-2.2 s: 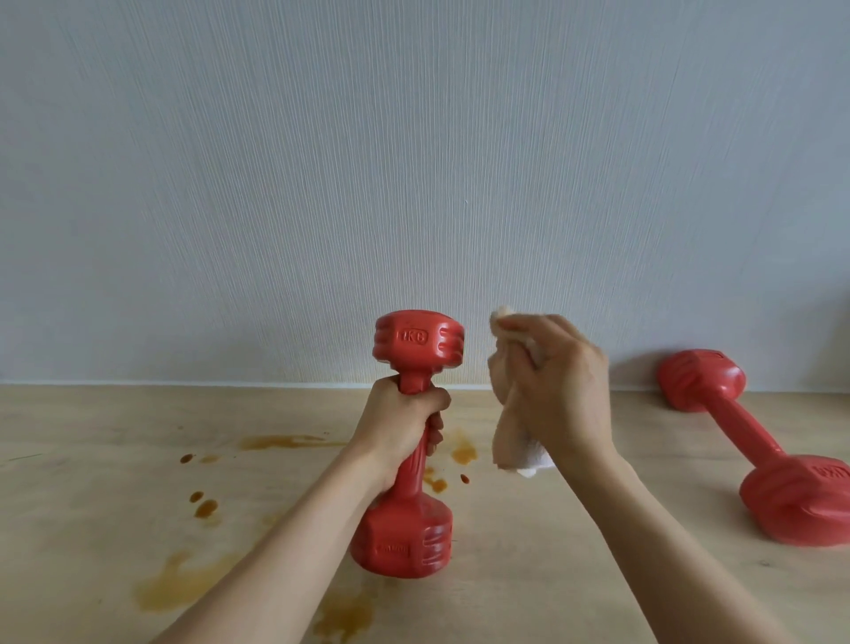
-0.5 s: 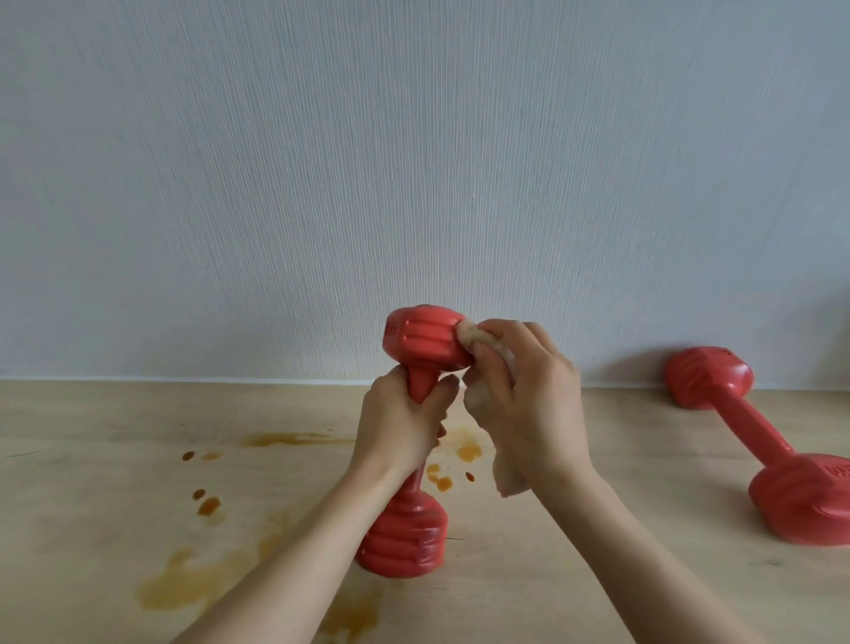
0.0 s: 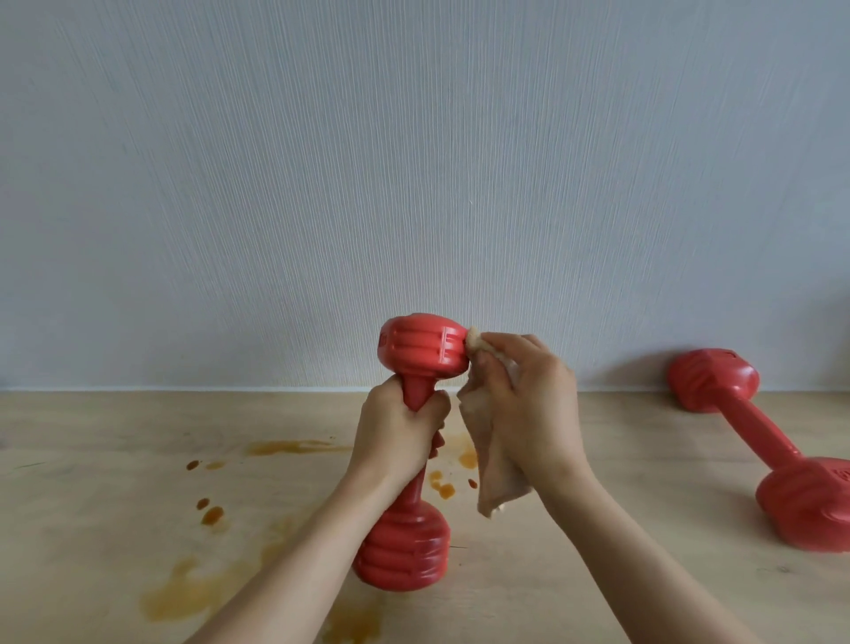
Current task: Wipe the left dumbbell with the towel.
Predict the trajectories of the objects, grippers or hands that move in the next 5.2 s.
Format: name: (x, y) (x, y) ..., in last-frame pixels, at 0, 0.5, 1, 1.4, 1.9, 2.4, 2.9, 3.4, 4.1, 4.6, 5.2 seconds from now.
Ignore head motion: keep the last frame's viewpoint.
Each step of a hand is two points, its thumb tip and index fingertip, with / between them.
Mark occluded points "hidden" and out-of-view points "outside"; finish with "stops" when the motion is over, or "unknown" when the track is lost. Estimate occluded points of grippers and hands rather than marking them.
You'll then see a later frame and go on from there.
stained white towel: (486, 420) (502, 414) (481, 427) (482, 431) (468, 411) (471, 415) (507, 436) (479, 419) (464, 390) (451, 372) (480, 449)
left hand: (439, 396)/(441, 409) (439, 399)/(439, 408) (437, 397)/(438, 411) (436, 398)/(440, 405) (435, 397)/(440, 411) (432, 396)/(436, 415) (469, 412)/(460, 429) (433, 379)/(431, 394) (435, 391)/(441, 411) (435, 394)/(440, 419) (437, 396)/(440, 419)
right hand: (482, 352)/(465, 339) (489, 349)/(466, 340) (472, 360)/(445, 355) (470, 353)/(446, 352) (462, 375)/(441, 360) (467, 356)/(452, 347) (503, 350)/(493, 350) (465, 359)/(450, 358) (451, 359)/(432, 335) (445, 379)/(409, 342) (473, 358)/(464, 387)

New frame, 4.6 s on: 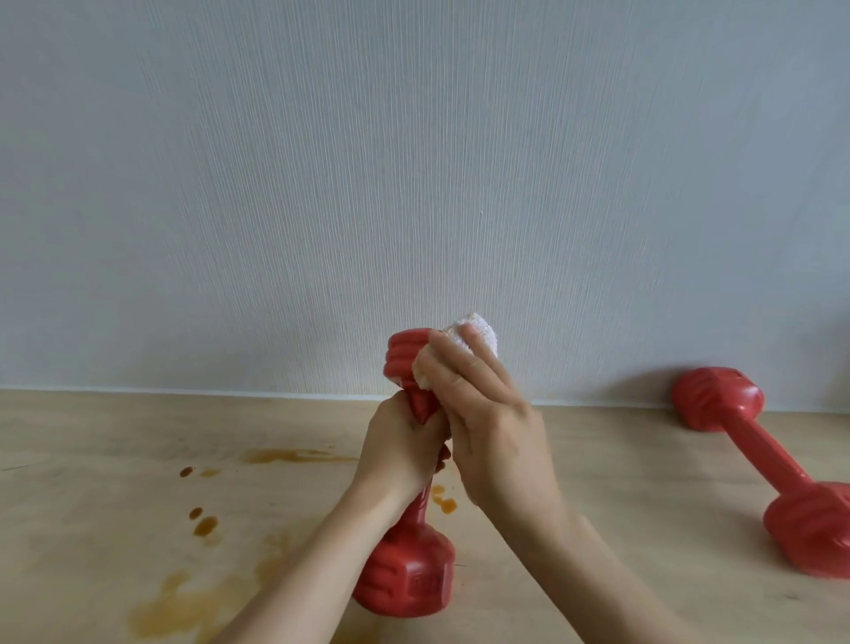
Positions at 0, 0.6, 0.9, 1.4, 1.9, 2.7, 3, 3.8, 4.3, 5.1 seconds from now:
red dumbbell: (416, 471) (415, 473) (415, 473) (411, 474) (406, 471) (405, 475) (417, 480) (425, 450) (432, 462) (420, 462)
stained white towel: (461, 385) (487, 465) (488, 436) (498, 442) (478, 442) (499, 439) (473, 440) (506, 441) (508, 432) (498, 436)
left hand: (441, 406)/(446, 432) (442, 408)/(447, 432) (444, 409)/(447, 430) (446, 413)/(444, 441) (437, 409)/(440, 436) (439, 415)/(438, 438) (457, 421)/(444, 442) (454, 389)/(450, 410) (457, 398)/(453, 415) (444, 398)/(442, 417)
right hand: (454, 392)/(417, 353) (482, 371)/(472, 400) (477, 360)/(471, 362) (497, 364)/(494, 372) (466, 379)/(448, 359) (505, 363)/(492, 359) (483, 359)/(461, 331) (497, 355)/(494, 373) (494, 353)/(479, 359) (457, 356)/(450, 365)

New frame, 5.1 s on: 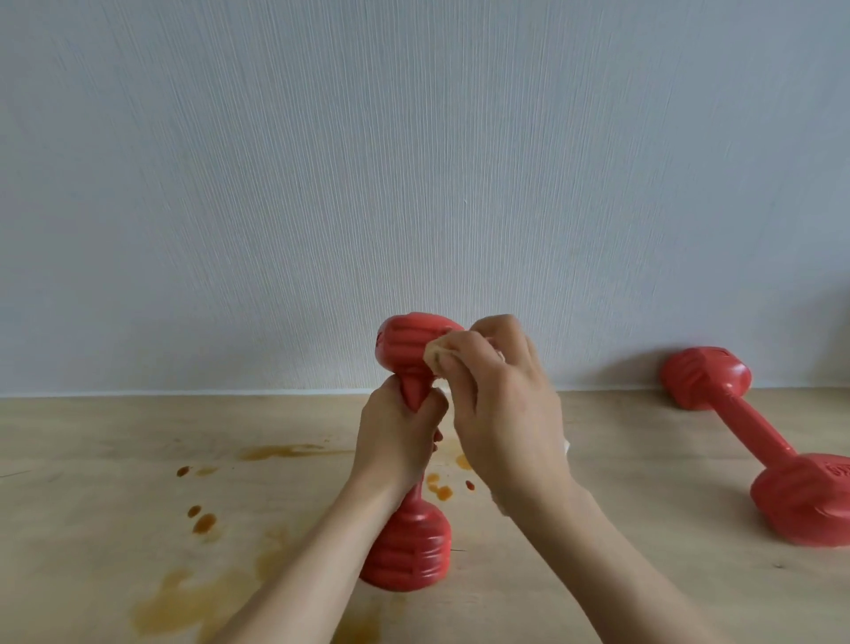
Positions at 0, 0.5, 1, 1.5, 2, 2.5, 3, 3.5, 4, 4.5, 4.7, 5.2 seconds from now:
red dumbbell: (413, 451) (409, 454) (411, 453) (402, 457) (416, 464) (403, 456) (406, 456) (383, 445) (391, 442) (383, 447) (380, 447) (386, 462)
stained white towel: (487, 422) (471, 426) (476, 436) (448, 383) (487, 426) (454, 388) (466, 405) (502, 448) (510, 433) (509, 443) (529, 465) (487, 420)
left hand: (435, 388)/(434, 407) (426, 391)/(428, 400) (429, 394)/(429, 402) (425, 393)/(429, 415) (470, 404)/(450, 412) (426, 390)/(414, 406) (434, 397)/(424, 406) (436, 406)/(418, 418) (441, 404)/(426, 410) (432, 406)/(419, 396) (428, 409)/(413, 392) (462, 418)/(432, 442)
right hand: (444, 346)/(438, 354) (447, 351)/(432, 353) (471, 356)/(452, 362) (424, 350)/(404, 325) (488, 329)/(463, 327) (428, 356)/(402, 323) (451, 342)/(430, 313) (474, 354)/(454, 355) (476, 357)/(451, 349) (483, 369)/(464, 364) (498, 380)/(489, 387) (448, 381)/(424, 361)

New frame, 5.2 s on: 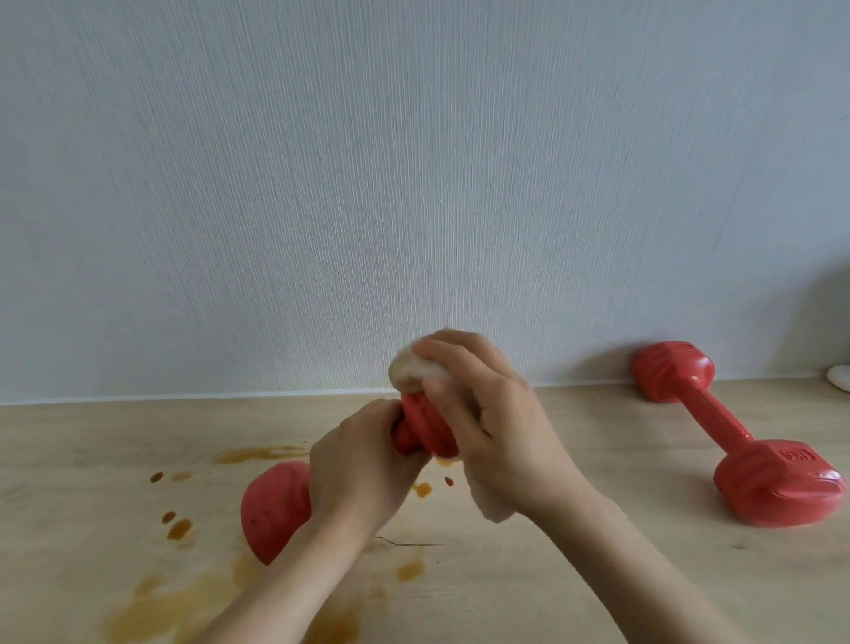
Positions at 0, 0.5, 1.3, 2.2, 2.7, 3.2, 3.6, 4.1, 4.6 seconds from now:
red dumbbell: (364, 459) (357, 462) (366, 460) (364, 459) (369, 453) (379, 457) (387, 455) (394, 470) (400, 460)
stained white towel: (461, 414) (452, 409) (493, 447) (403, 375) (383, 367) (388, 371) (395, 366) (420, 384) (436, 378)
left hand: (439, 415)/(410, 438) (415, 414)/(400, 437) (420, 419)/(411, 442) (412, 435)/(395, 400) (424, 414)/(425, 394) (414, 423)/(415, 377) (411, 396)/(410, 398) (428, 436)/(433, 393) (428, 435)/(430, 405)
right hand: (422, 378)/(399, 358) (445, 356)/(412, 357) (470, 348)/(448, 366) (402, 364)/(372, 304) (335, 377)/(381, 302) (344, 390)/(387, 310) (346, 365)/(388, 297) (373, 389)/(415, 326) (396, 388)/(426, 320)

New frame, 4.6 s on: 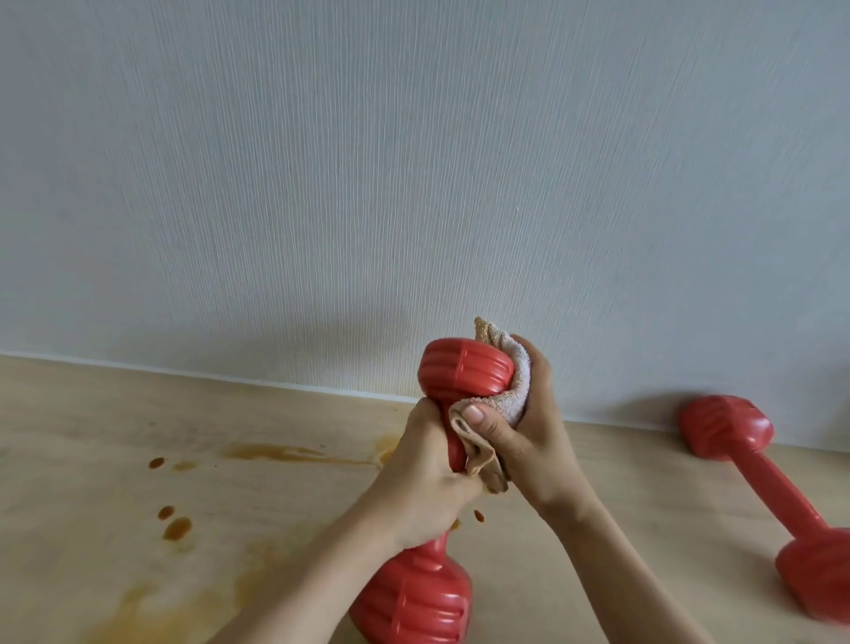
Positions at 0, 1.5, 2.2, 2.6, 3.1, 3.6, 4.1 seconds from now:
red dumbbell: (441, 491) (448, 482) (455, 483) (469, 489) (471, 482) stops
stained white towel: (498, 406) (517, 424) (520, 414) (530, 418) (523, 416) (521, 432) (520, 423)
left hand: (473, 466)/(484, 435) (472, 516)/(467, 465) (474, 500)/(471, 460) (503, 509)/(498, 463) (479, 509)/(490, 459) (487, 519)/(503, 463) (493, 503)/(496, 457)
right hand: (459, 414)/(488, 337) (467, 423)/(527, 353) (472, 407)/(526, 331) (483, 418)/(535, 341) (472, 406)/(553, 334) (485, 411)/(537, 349) (472, 412)/(546, 336)

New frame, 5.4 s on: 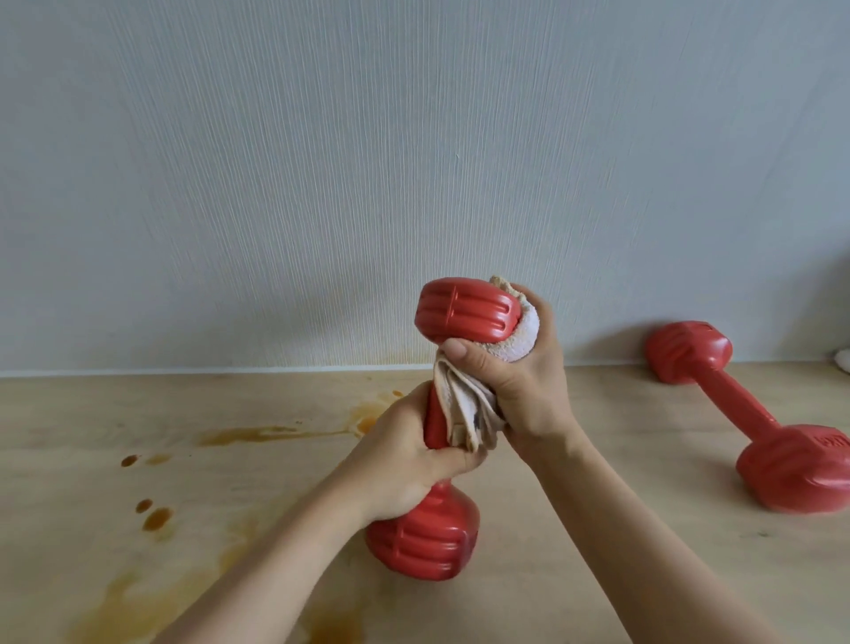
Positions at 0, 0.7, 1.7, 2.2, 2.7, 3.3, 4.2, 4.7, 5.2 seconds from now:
red dumbbell: (441, 428) (436, 426) (401, 407) (382, 389) (255, 347) (276, 343) (261, 387) (274, 394) (270, 403)
stained white towel: (482, 372) (478, 373) (455, 385) (503, 369) (320, 447) (432, 417) (345, 373) (383, 405) (348, 421)
left hand: (491, 450)/(482, 410) (478, 445)/(465, 407) (439, 428)/(418, 410) (425, 380)/(406, 382) (306, 321)/(303, 347) (314, 323)/(305, 336) (303, 350)/(316, 350) (311, 367)/(308, 368) (309, 376)/(308, 383)
right hand: (438, 358)/(493, 289) (440, 357)/(455, 311) (434, 337)/(434, 338) (505, 312)/(478, 332) (272, 437)/(311, 328) (421, 330)/(335, 374) (329, 353)/(335, 291) (371, 333)/(363, 322) (319, 386)/(333, 333)

